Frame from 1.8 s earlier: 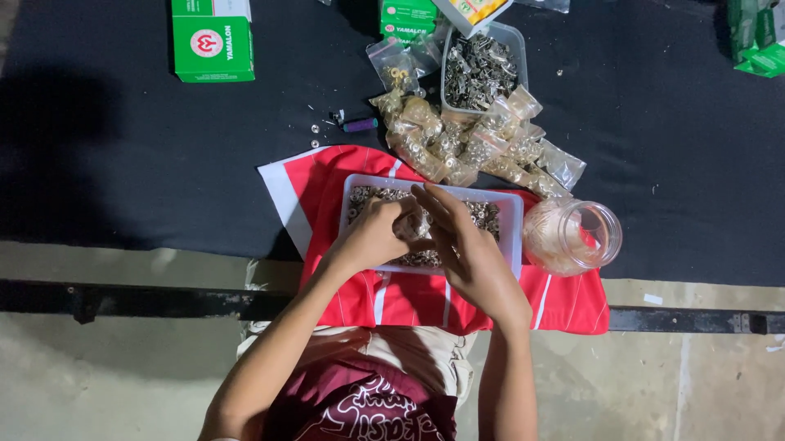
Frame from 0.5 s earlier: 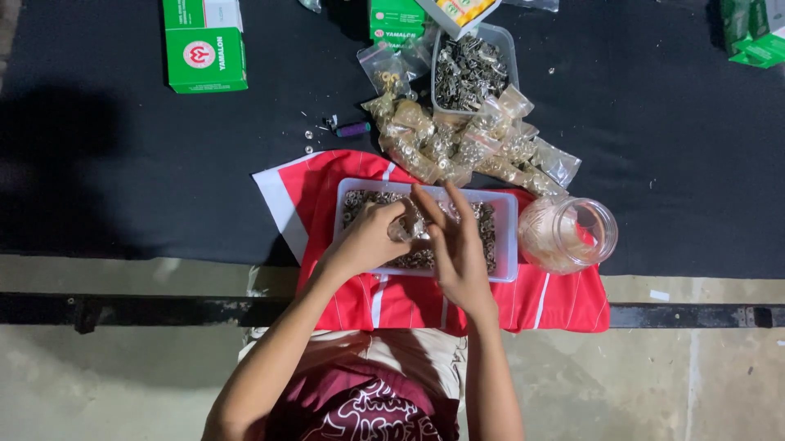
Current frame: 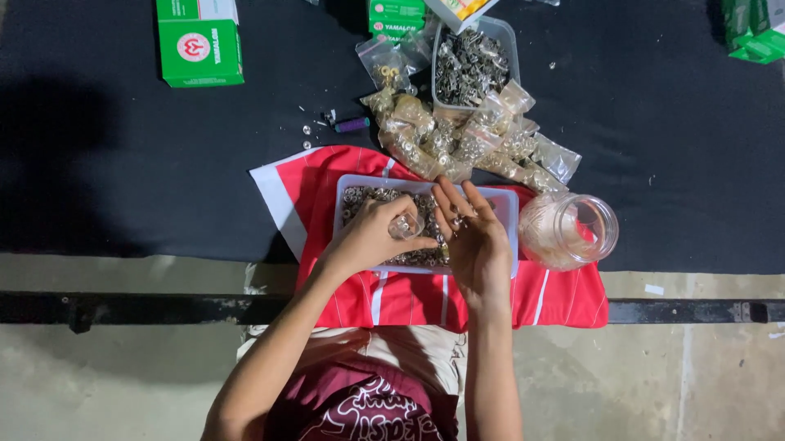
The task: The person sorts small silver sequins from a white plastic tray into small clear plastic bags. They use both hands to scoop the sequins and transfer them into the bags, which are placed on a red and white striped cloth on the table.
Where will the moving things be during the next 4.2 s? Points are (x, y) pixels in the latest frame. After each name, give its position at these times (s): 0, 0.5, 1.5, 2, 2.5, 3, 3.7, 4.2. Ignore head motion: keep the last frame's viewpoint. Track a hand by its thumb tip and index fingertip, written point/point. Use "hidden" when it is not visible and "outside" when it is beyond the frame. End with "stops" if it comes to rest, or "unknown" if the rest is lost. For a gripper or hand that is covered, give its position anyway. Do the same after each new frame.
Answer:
small clear zip bag filled with silver sequins: (405, 224) (406, 226) (387, 200) (336, 139) (360, 147) stops
left hand: (434, 244)/(414, 226) (405, 235)/(406, 227) (396, 197)/(385, 154) (331, 120)/(330, 101) (340, 127)/(369, 123) (351, 135)/(366, 129) (341, 126)/(364, 128) (339, 126)/(365, 126)
right hand: (470, 217)/(464, 183) (424, 229)/(422, 183) (382, 245)/(419, 201) (395, 227)/(407, 208) (401, 224)/(398, 210) (371, 241)/(383, 202) (362, 247)/(376, 210) (348, 253)/(351, 223)

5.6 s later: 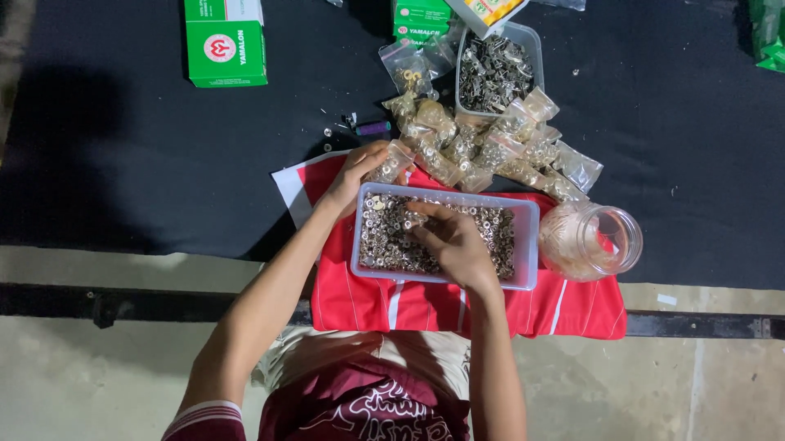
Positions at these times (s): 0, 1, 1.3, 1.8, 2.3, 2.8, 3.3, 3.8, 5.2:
left hand: (395, 151)/(405, 152) (393, 149)/(408, 150) (391, 145)/(402, 144) (389, 145)/(404, 145) (385, 136)/(402, 138) (396, 149)/(408, 148) (398, 161)/(406, 157) (403, 162)/(415, 161) (391, 158)/(398, 155)
right hand: (415, 235)/(407, 203) (380, 261)/(371, 228) (382, 260)/(374, 238) (389, 239)/(384, 229) (441, 206)/(418, 203) (425, 212)/(409, 190) (426, 205)/(422, 189) (415, 166)/(415, 147) (365, 265)/(397, 237)

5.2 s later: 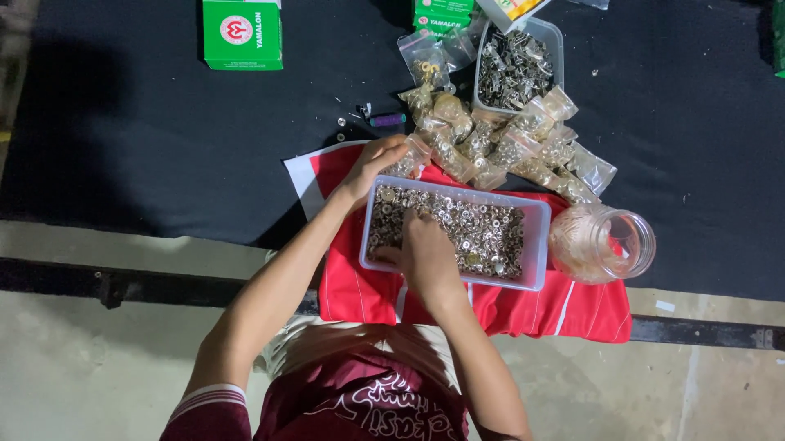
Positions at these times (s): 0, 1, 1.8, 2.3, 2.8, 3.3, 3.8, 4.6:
left hand: (406, 150)/(412, 147) (407, 145)/(411, 137) (411, 143)/(420, 139) (408, 142)/(412, 133) (407, 144)/(418, 142) (402, 147)/(411, 145) (406, 140)/(421, 142) (414, 155)/(427, 156)
right hand: (376, 256)/(409, 230) (449, 225)/(432, 215) (405, 255)/(404, 250) (433, 254)/(426, 238) (379, 261)/(371, 227) (385, 242)/(377, 231) (443, 213)/(439, 199) (418, 149)/(424, 134)

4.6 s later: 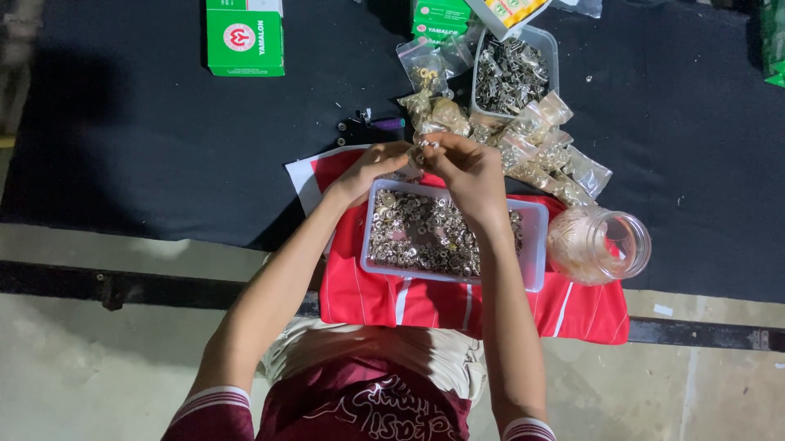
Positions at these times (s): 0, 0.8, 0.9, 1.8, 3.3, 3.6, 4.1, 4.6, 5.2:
small clear zip bag filled with silver sequins: (411, 163) (408, 166) (407, 165) (438, 161) (415, 147) stops
small clear zip bag: hidden hidden hidden hidden hidden hidden (615, 233) (442, 241) (441, 246)
left hand: (413, 156)/(426, 158) (411, 151)/(426, 151) (409, 151)/(424, 150) (360, 106)/(386, 114) (444, 213)/(442, 215) (468, 294)/(469, 236) (467, 292)/(457, 248) (445, 255)/(449, 238) (423, 222)/(430, 224)
right hand: (417, 150)/(422, 136) (426, 167)/(410, 145) (427, 171)/(413, 145) (461, 166)/(473, 160) (563, 223)/(588, 238) (549, 220)/(577, 248) (592, 224)/(629, 217) (445, 247)/(448, 238) (467, 252)/(465, 257)

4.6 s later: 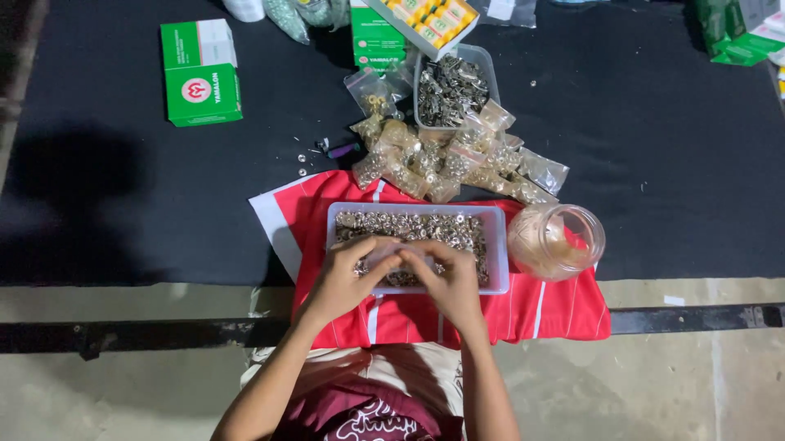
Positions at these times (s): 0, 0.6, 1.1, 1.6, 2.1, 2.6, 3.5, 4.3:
small clear zip bag: (392, 252) (391, 258) (397, 279) (380, 251) (394, 240) (394, 235) (382, 250) (383, 245)
left hand: (397, 266)/(400, 249) (371, 237)/(378, 238) (393, 265)/(391, 250) (402, 291)/(397, 229) (375, 237)/(377, 228) (368, 233)/(380, 230) (401, 264)/(401, 231) (399, 244)/(393, 228)
right hand: (395, 258)/(397, 249) (415, 260)/(414, 265) (396, 263)/(390, 251) (402, 243)/(415, 237) (401, 253)/(415, 246) (413, 238)/(429, 222) (411, 262)/(406, 248) (408, 252)/(412, 235)

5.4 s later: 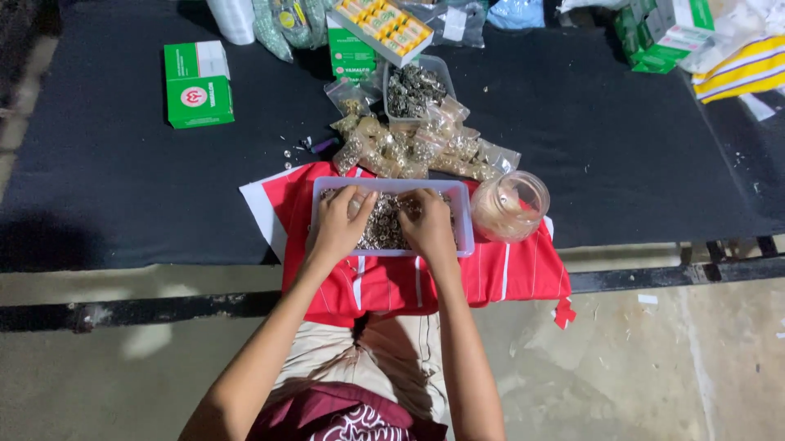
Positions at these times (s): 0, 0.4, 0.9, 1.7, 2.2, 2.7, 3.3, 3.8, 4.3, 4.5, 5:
small clear zip bag: (359, 206) (361, 201) (366, 193) (366, 192) (370, 188) (363, 177) (365, 177) (362, 177) (360, 178) (358, 172) (356, 171)
left hand: (378, 196)/(367, 199) (379, 193)/(370, 198) (380, 187)/(379, 188) (381, 193)/(384, 192) (381, 184)/(372, 185) (376, 167)/(380, 172) (379, 175)/(381, 172) (371, 168)/(376, 175) (374, 173)/(377, 165) (360, 163)/(371, 158) (358, 164)/(368, 157)
right hand: (402, 212)/(398, 200) (377, 224)/(390, 190) (385, 216)/(384, 195) (398, 206)/(387, 190) (362, 223)/(384, 186) (373, 197)/(375, 185) (389, 201)/(384, 186) (391, 204)/(382, 184) (390, 196)/(385, 180) (388, 195)/(375, 185) (354, 238)/(377, 203)

